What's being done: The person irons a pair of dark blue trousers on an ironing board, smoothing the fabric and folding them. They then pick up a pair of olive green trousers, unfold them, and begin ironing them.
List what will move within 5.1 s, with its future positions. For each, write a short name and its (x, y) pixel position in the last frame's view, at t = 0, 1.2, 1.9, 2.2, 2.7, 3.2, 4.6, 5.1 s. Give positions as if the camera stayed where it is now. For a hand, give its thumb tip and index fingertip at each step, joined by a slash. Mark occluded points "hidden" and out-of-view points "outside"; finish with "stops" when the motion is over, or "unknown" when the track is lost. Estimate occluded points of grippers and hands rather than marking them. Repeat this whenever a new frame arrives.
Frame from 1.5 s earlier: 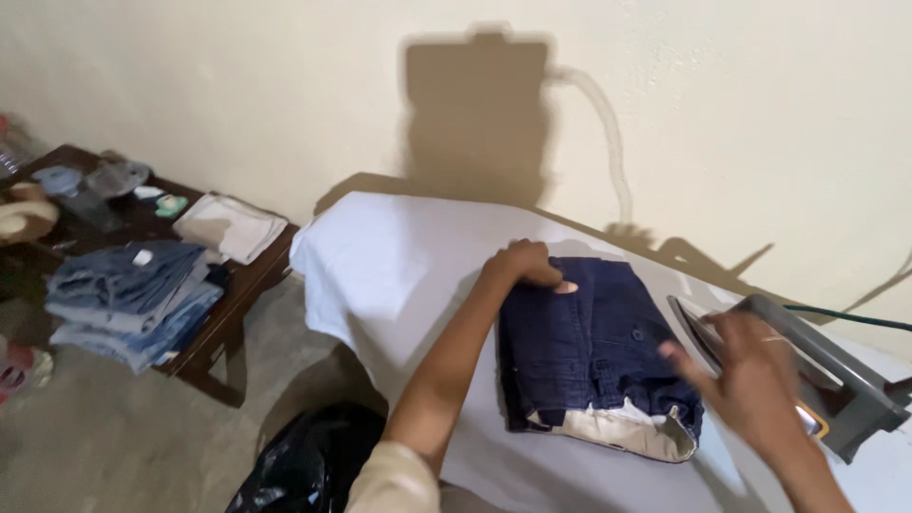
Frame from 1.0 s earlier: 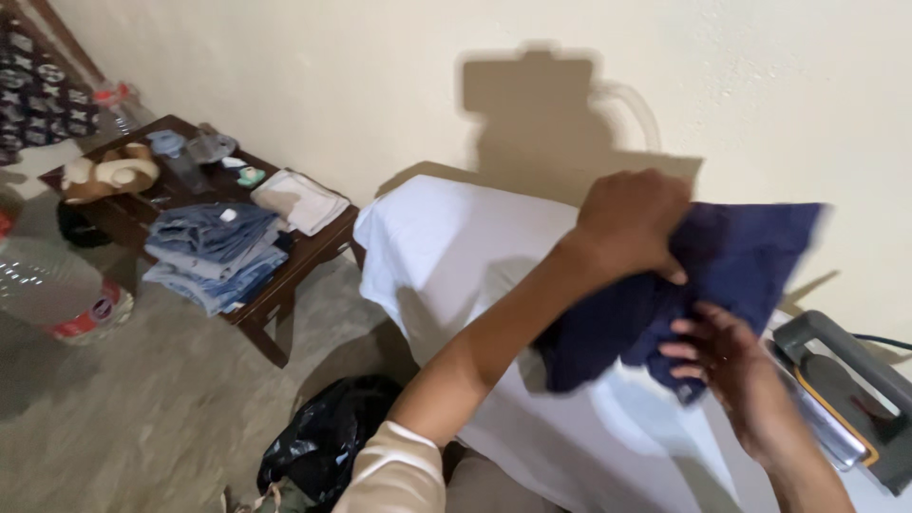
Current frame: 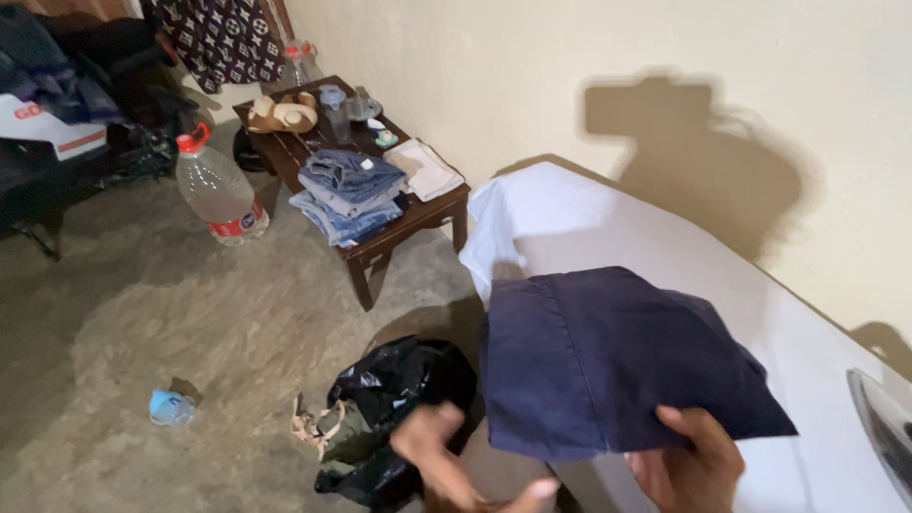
dark blue folded trousers: (624, 363) (343, 224) hidden hidden hidden hidden (390, 178) (390, 178)
olive green trousers: (346, 435) (346, 435) (346, 435) (346, 435) (346, 435) (368, 482) (649, 241) (823, 362)
black plastic bag: (399, 406) (399, 406) (410, 397) (409, 401) (391, 423) (393, 415) (527, 397) (527, 397)
left hand: (506, 464)/(479, 395) (334, 232)/(313, 232) (421, 474)/(411, 479) (412, 403)/(419, 405) (389, 400)/(389, 402) outside (594, 153)/(619, 156) (793, 330)/(741, 270)
right hand: (675, 411)/(653, 369) (501, 424)/(496, 402) (421, 432)/(428, 435) (457, 467)/(457, 452) (471, 458)/(455, 392) (454, 452)/(444, 407) (725, 344)/(746, 318) (865, 432)/outside

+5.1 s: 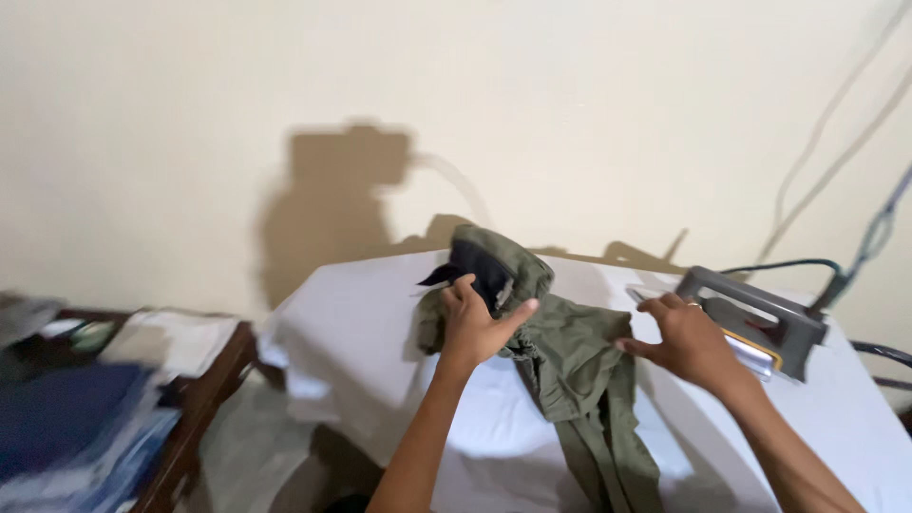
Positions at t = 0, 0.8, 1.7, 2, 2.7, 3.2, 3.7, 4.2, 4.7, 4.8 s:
olive green trousers: (549, 342) (573, 369) (567, 431) (564, 459) (420, 413) (566, 368) (583, 386) (510, 464) (395, 499) outside
left hand: (524, 309)/(463, 280) (489, 363)/(497, 354) (721, 488)/(688, 472) (585, 460)/(546, 490) (232, 282)/(232, 321) (473, 305)/(431, 298) (526, 443)/(525, 408) (322, 399)/(311, 386) (300, 458)/(295, 375) outside/(274, 407)
right hand: (615, 353)/(634, 315) (689, 384)/(691, 383) (489, 360)/(488, 347) (457, 435)/(447, 414) outside/(436, 492) (838, 294)/(859, 283) outside (846, 348)/(848, 320) (516, 469)/(477, 442) (404, 497)/(366, 490)

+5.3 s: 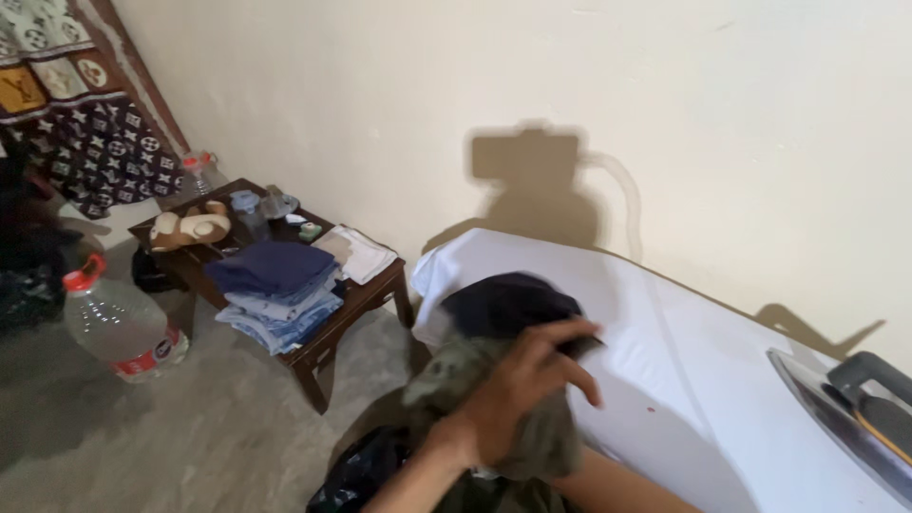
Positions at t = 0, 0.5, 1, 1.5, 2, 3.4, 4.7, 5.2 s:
olive green trousers: (492, 385) (541, 387) (542, 429) (479, 384) (565, 313) (691, 373) outside (665, 227)
left hand: (570, 378)/(589, 362) (631, 456)/(636, 446) (479, 365)/(492, 342) (375, 277)/(381, 271) (432, 269)/(440, 233) (725, 334)/(706, 312) outside (575, 170)/(572, 133)
right hand: (551, 383)/(582, 330) (479, 341)/(473, 301) (474, 383)/(464, 341) (570, 428)/(563, 371) (835, 393)/(875, 337) (746, 260)/(727, 258) outside outside

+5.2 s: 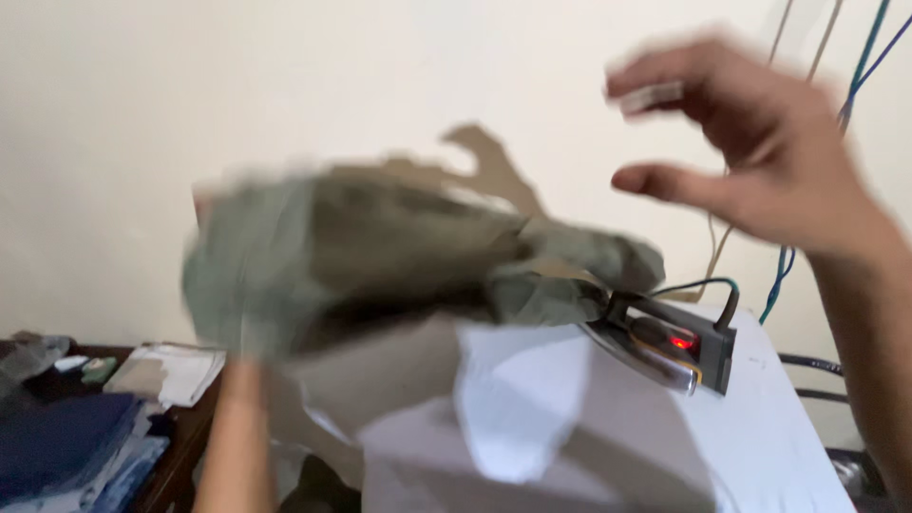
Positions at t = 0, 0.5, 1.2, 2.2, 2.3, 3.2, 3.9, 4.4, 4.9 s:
olive green trousers: (392, 264) (417, 388) (416, 402) (429, 391) (427, 385) (429, 406) (451, 390) (436, 385) (454, 384)
grey electric iron: (663, 342) (652, 350) (715, 357) stops
left hand: (286, 244)/(262, 215) (285, 406)/(260, 403) (302, 429)/(285, 432) (315, 383)/(271, 390) (310, 385)/(267, 384) (292, 377)/(266, 385) (333, 354)/(298, 347) (531, 365)/(508, 314) (629, 429)/(603, 425)
right hand: (628, 171)/(634, 107) (644, 329)/(635, 295) (601, 306)/(617, 300) (601, 287)/(590, 281) (607, 306)/(623, 291) (628, 369)/(638, 378) (624, 366)/(640, 341) (570, 368)/(569, 322) (656, 415)/(633, 390)

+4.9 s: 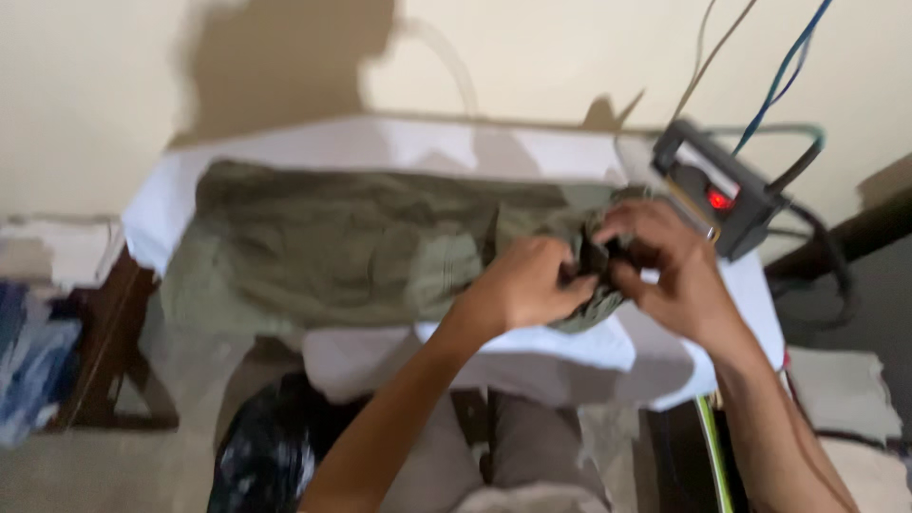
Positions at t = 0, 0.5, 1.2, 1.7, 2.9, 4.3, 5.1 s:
olive green trousers: (392, 249) (402, 246) (431, 250) (425, 220) (419, 217) (436, 247) (419, 246)
left hand: (593, 282)/(563, 280) (576, 203)/(566, 193) (208, 218)/(126, 225) (198, 215)/(177, 231) (176, 143)/(192, 147) (227, 262)/(193, 249) (316, 308)/(331, 296)
right hand: (626, 267)/(605, 241) (641, 253)/(627, 224) (657, 234)/(674, 253) (687, 154)/(690, 144) (670, 170)/(668, 159) (655, 263)/(685, 271) (653, 246)/(671, 244)

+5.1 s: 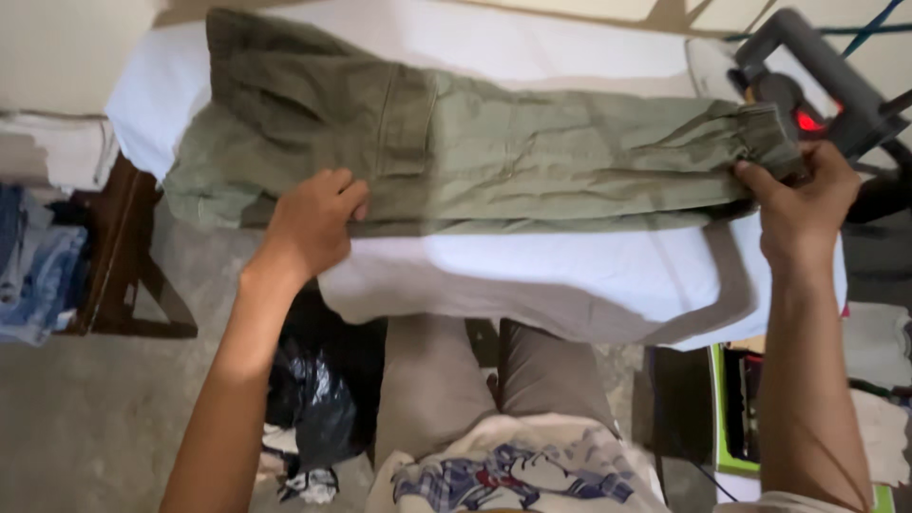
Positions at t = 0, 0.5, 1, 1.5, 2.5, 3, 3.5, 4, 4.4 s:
olive green trousers: (463, 154) (446, 151) (446, 158) (451, 156) (431, 167) (382, 163) (395, 157) (404, 157) (404, 157)
grey electric iron: (798, 93) (798, 93) (798, 93) (798, 93) (770, 118) (685, 171) (588, 147) (585, 128) (628, 132)
left hand: (345, 222)/(362, 209) (508, 253)/(472, 179) (557, 251)/(518, 211) (568, 245)/(532, 197) (474, 181)/(473, 194) (309, 123)/(354, 172) (208, 201)/(244, 180) (256, 209)/(174, 264) (439, 181)/(394, 139)
right hand: (743, 166)/(769, 165) (706, 130)/(731, 115) (685, 237)/(688, 195) (736, 230)/(730, 203) (746, 59)/(790, 50) (670, 147)/(713, 104) (536, 130)/(588, 102) (538, 112)/(588, 85) (579, 132)/(630, 93)

